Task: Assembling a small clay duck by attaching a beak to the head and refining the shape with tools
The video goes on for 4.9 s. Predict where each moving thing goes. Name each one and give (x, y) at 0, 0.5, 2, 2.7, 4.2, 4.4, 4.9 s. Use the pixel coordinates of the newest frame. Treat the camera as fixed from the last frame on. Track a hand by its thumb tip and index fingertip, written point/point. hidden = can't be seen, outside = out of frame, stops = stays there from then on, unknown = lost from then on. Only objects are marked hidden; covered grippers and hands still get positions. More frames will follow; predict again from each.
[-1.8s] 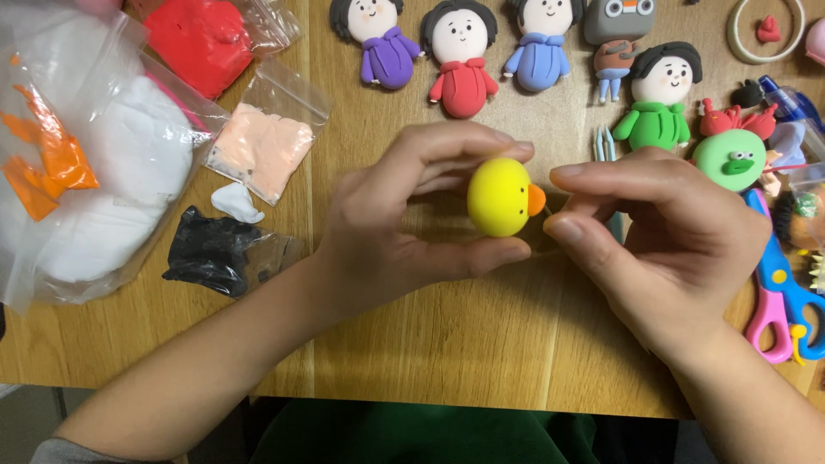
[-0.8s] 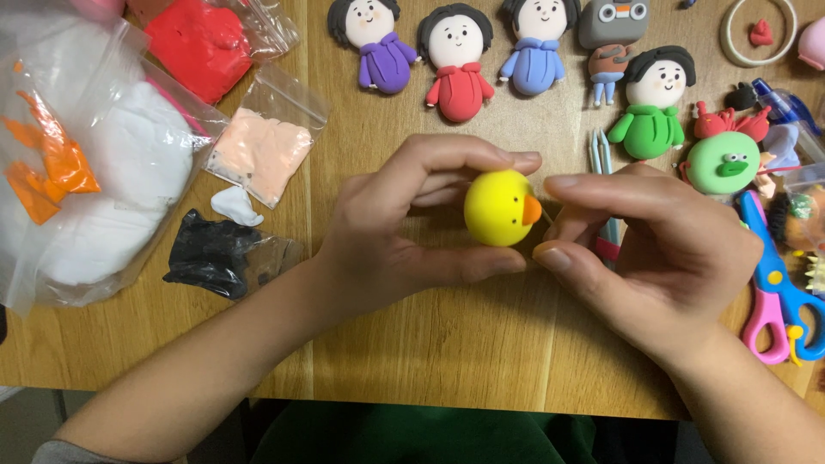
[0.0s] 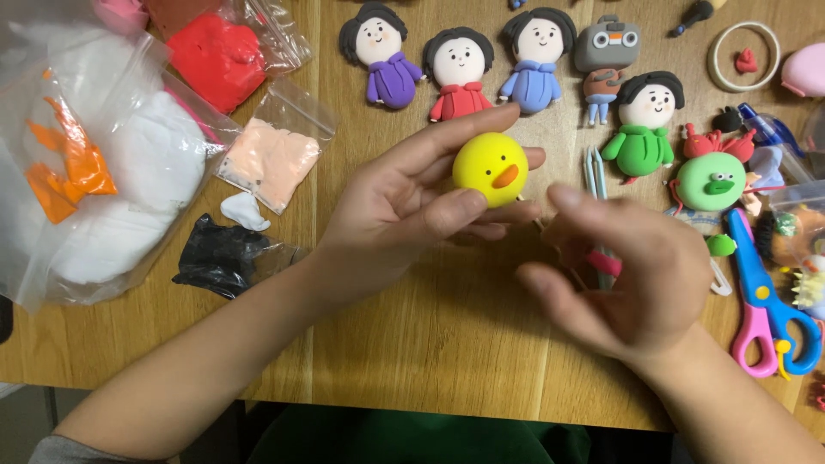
yellow clay duck head with orange beak: (490, 169) (510, 207) (513, 234) (514, 233) (515, 227) stops
left hand: (476, 200)/(506, 116) (492, 230)/(537, 150) (497, 249)/(544, 202) (497, 247)/(543, 204) (504, 252)/(546, 197) (503, 255)/(547, 202) (501, 247)/(545, 190)
right hand: (531, 266)/(571, 197) (567, 213)/(562, 176) (532, 254)/(547, 236) (533, 255)/(546, 240) (523, 251)/(538, 242) (520, 260)/(540, 236) (529, 252)/(561, 230)

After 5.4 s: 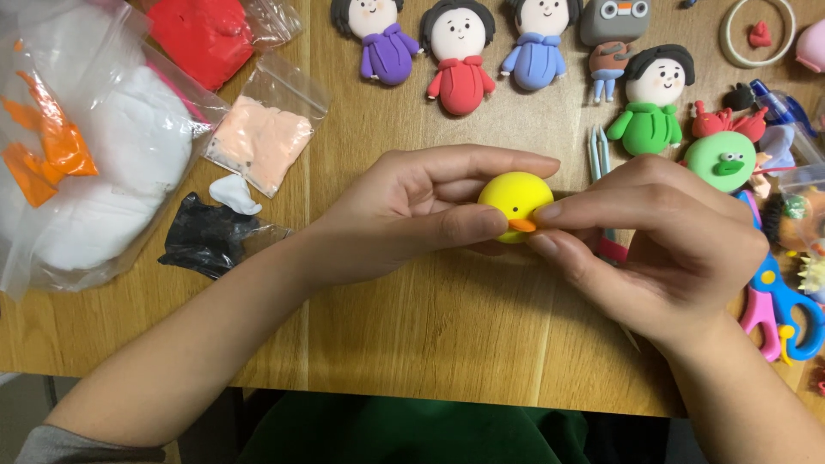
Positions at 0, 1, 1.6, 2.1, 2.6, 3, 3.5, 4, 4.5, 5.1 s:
yellow clay duck head with orange beak: (516, 206) (495, 173) (497, 182) (492, 176) (497, 166) (493, 165) (487, 158) (479, 149) (485, 131) (470, 124)
pink plastic clay knife: (615, 251) (615, 251) (615, 251) (615, 251) (615, 251) (615, 251) (629, 258) (616, 229) (539, 159) (502, 162)
left hand: (499, 222)/(548, 169) (503, 234)/(488, 132) (510, 236)/(505, 155) (507, 231)/(490, 142) (499, 220)/(513, 123) (497, 215)/(510, 137) (497, 221)/(499, 127) (487, 195)/(489, 120) (476, 160)/(503, 100) (467, 144)/(484, 110)
right hand: (540, 227)/(557, 214) (535, 212)/(555, 180) (526, 200)/(542, 181) (535, 212)/(549, 164) outside (598, 205)/(621, 213) (636, 266)/(649, 249) (623, 211)/(635, 214) (543, 184)/(551, 181) (509, 186)/(514, 192)

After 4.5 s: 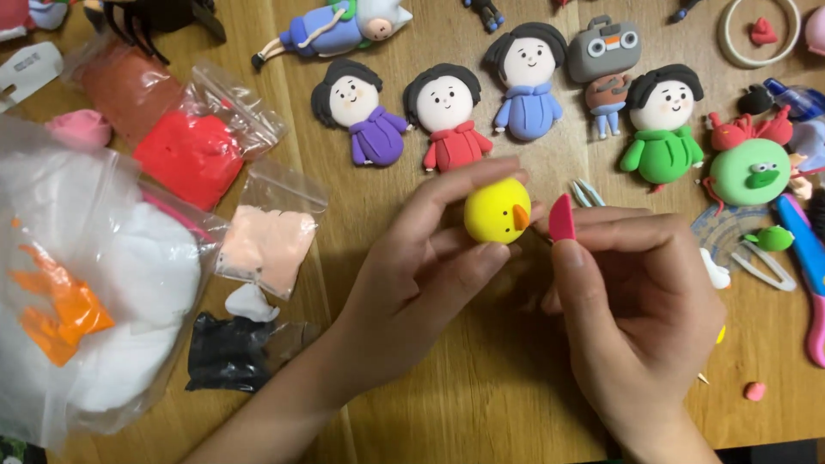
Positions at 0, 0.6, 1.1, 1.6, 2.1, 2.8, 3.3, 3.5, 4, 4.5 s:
yellow clay duck head with orange beak: (498, 211) (481, 208) (478, 210) stops
pink plastic clay knife: (562, 227) (522, 234) (514, 242) (518, 249) (510, 248) (514, 250) (508, 251) (520, 251) stops
left hand: (496, 249)/(509, 172) (483, 236)/(491, 185) (480, 239)/(487, 186) (478, 239)/(486, 190) (478, 239)/(486, 190) (475, 239)/(486, 192) (478, 239)/(482, 195) (474, 238)/(479, 193) (471, 240)/(484, 197) (473, 241)/(483, 199)
right hand: (570, 244)/(577, 238) (534, 255)/(540, 260) (522, 255)/(526, 255) (527, 262)/(531, 265) (516, 260)/(526, 264) (520, 259)/(535, 265) (514, 262)/(529, 268) (526, 261)/(539, 268) stops

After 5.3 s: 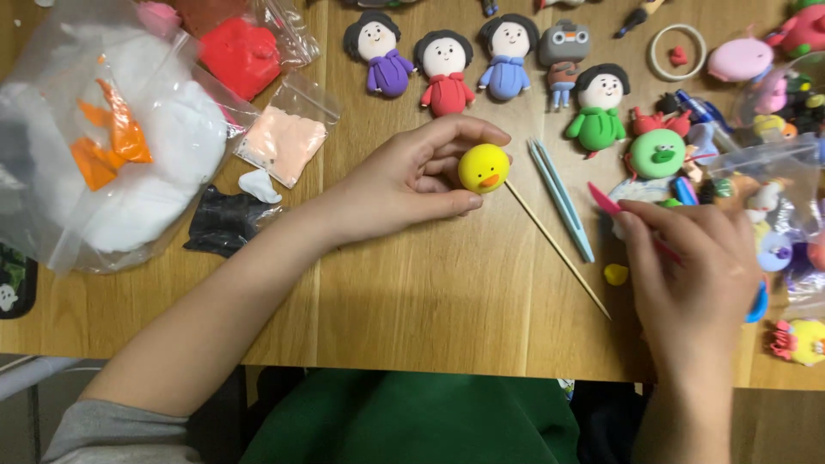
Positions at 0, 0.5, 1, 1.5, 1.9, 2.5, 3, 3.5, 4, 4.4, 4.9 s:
yellow clay duck head with orange beak: (483, 169) (494, 191) (490, 200) (479, 194) (480, 236) (470, 216) stops
left hand: (478, 203)/(502, 148) (499, 233)/(499, 167) (494, 241)/(496, 177) (467, 223)/(507, 168) (467, 258)/(496, 211) (463, 245)/(480, 195) (467, 245)/(476, 191) stops
right hand: (625, 211)/(627, 205) (521, 219)/(538, 188) (503, 215)/(520, 191) (561, 252)/(577, 231) (600, 308)/(594, 297) unknown

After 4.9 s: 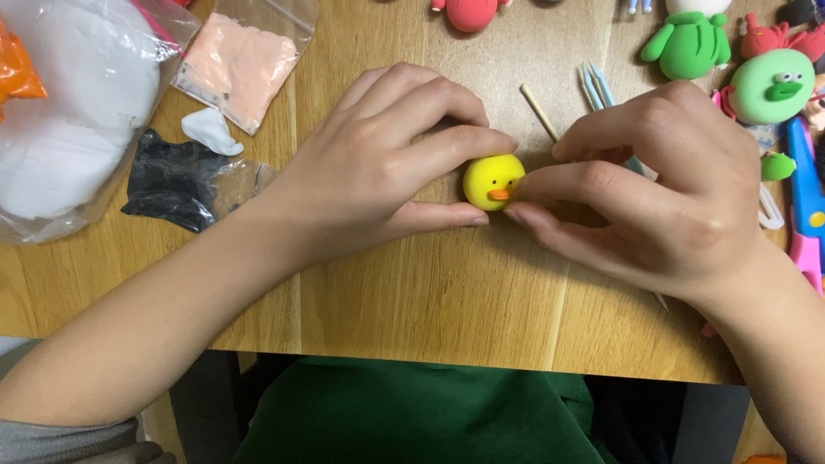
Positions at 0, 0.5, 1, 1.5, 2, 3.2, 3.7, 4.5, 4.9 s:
yellow clay duck head with orange beak: (494, 182) (494, 181) (494, 182) (491, 173) (486, 180) (495, 197) (490, 199) stops
left hand: (491, 214)/(501, 145) (495, 212)/(504, 144) (490, 216)/(503, 143) (488, 216)/(500, 127) (495, 213)/(487, 145) (503, 227)/(493, 159) (506, 227)/(486, 165) stops
right hand: (508, 189)/(521, 177) (499, 183)/(505, 176) (572, 157)/(582, 132) (569, 170)/(560, 149) (571, 173)/(570, 155) (507, 209)/(518, 193) (520, 203)/(527, 197) (507, 196)/(518, 196) (510, 202)/(519, 195)

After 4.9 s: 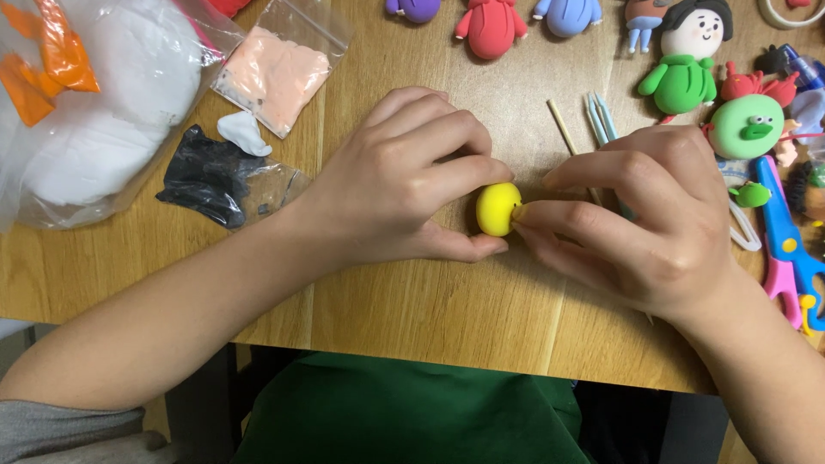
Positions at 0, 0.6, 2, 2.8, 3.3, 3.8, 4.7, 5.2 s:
yellow clay duck head with orange beak: (498, 209) (537, 191) (514, 206) (503, 206) (485, 136) (487, 139) (497, 192) (490, 174)
left hand: (511, 233)/(498, 178) (520, 243)/(556, 147) (502, 243)/(523, 170) (479, 243)/(499, 149) (479, 172)/(487, 110) (480, 165)/(486, 115) (495, 230)/(500, 154) (487, 215)/(521, 137)
right hand: (519, 212)/(527, 206) (567, 216)/(594, 193) (652, 170)/(658, 157) outside outside (773, 198)/(765, 155) outside (691, 101)/(701, 87)

